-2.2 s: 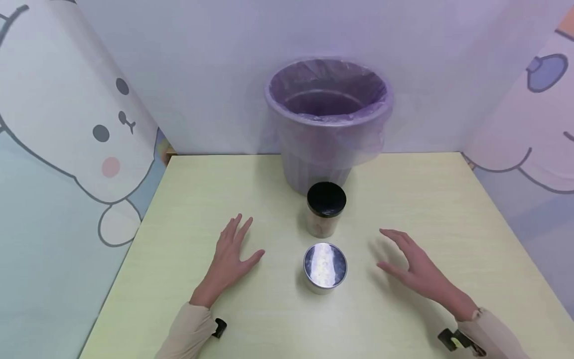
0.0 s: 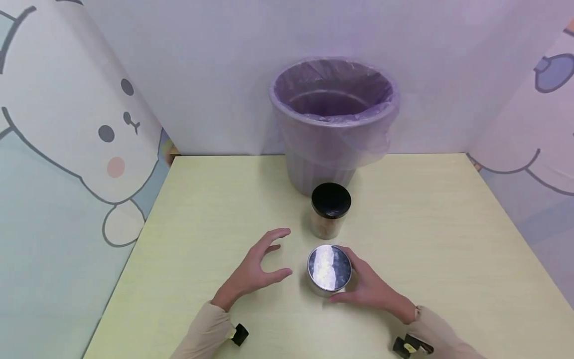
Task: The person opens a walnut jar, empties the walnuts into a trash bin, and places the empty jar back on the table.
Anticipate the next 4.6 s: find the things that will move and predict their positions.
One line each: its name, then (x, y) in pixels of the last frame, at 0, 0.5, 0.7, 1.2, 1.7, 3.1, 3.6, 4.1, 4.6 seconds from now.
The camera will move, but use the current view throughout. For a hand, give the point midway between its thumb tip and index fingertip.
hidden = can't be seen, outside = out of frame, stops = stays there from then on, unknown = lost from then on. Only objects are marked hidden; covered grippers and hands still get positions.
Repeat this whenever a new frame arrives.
clear plastic jar of walnuts: (328, 278) (330, 278) (332, 277) (338, 278) (341, 279) stops
round black jar lid: (329, 268) (326, 270) (325, 269) (322, 272) (321, 275) (316, 275) stops
left hand: (290, 254) (300, 258) (308, 260) (325, 274) (333, 286) stops

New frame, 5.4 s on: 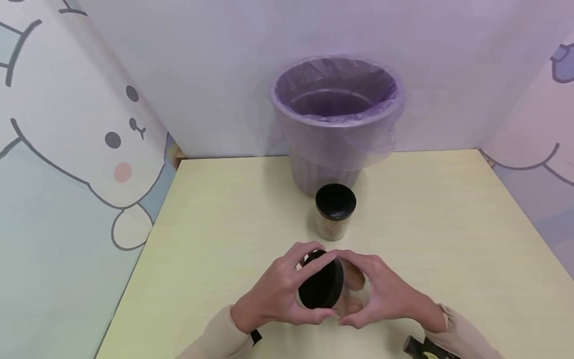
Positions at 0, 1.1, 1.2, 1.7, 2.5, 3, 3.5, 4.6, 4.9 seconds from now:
clear plastic jar of walnuts: (348, 285) (343, 272) (344, 272) (346, 278) (348, 278) stops
round black jar lid: (320, 280) (318, 267) (319, 268) (321, 273) (322, 275) stops
left hand: (336, 288) (336, 265) (334, 269) (325, 289) (333, 281) (323, 292) (329, 286) (326, 291) (330, 284)
right hand: (330, 293) (332, 276) (334, 277) (335, 282) (338, 283) stops

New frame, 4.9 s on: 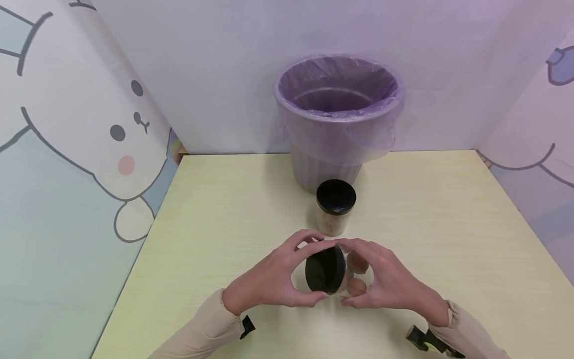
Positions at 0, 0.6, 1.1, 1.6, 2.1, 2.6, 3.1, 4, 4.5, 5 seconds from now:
round black jar lid: (325, 268) (325, 267) (325, 269) (324, 268) (325, 268) (325, 269) (326, 269) (326, 267) (322, 267) (310, 260)
left hand: (331, 274) (328, 279) (330, 279) (331, 275) (327, 285) (327, 284) (334, 282) (330, 282) (325, 277) (315, 269)

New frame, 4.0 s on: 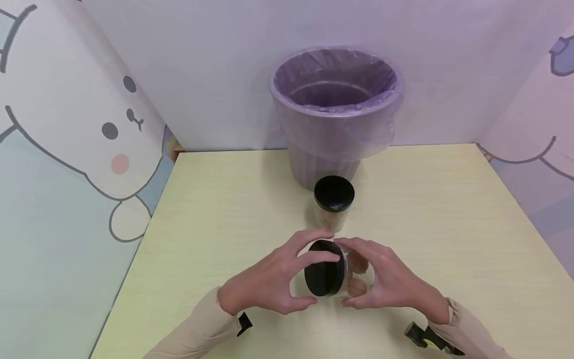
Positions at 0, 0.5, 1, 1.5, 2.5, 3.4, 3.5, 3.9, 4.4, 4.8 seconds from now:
clear plastic jar of walnuts: (351, 270) (349, 270) (346, 265) (349, 265) (355, 262) (363, 257) (365, 255) (366, 252) (368, 248) (372, 242)
round black jar lid: (324, 267) (320, 266) (307, 260) (297, 260) (283, 255) (281, 255) (281, 255) (282, 256) stops
left hand: (328, 282) (323, 277) (313, 269) (303, 267) (291, 261) (289, 260) (289, 261) (289, 262) stops
right hand: (341, 277) (341, 276) (344, 270) (349, 270) (357, 269) (365, 263) (366, 263) (368, 260) (369, 254) (375, 251)

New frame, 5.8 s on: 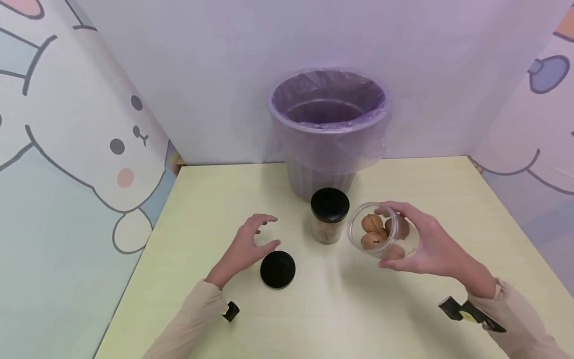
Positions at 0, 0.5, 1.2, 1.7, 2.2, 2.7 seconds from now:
clear plastic jar of walnuts: (381, 231) (384, 219) (397, 198) (401, 181) (408, 159) (416, 133)
left hand: (278, 233) (276, 215) (265, 183) (262, 161) (264, 137) (274, 121)
right hand: (385, 239) (389, 227) (402, 204) (407, 186) (412, 162) (421, 135)

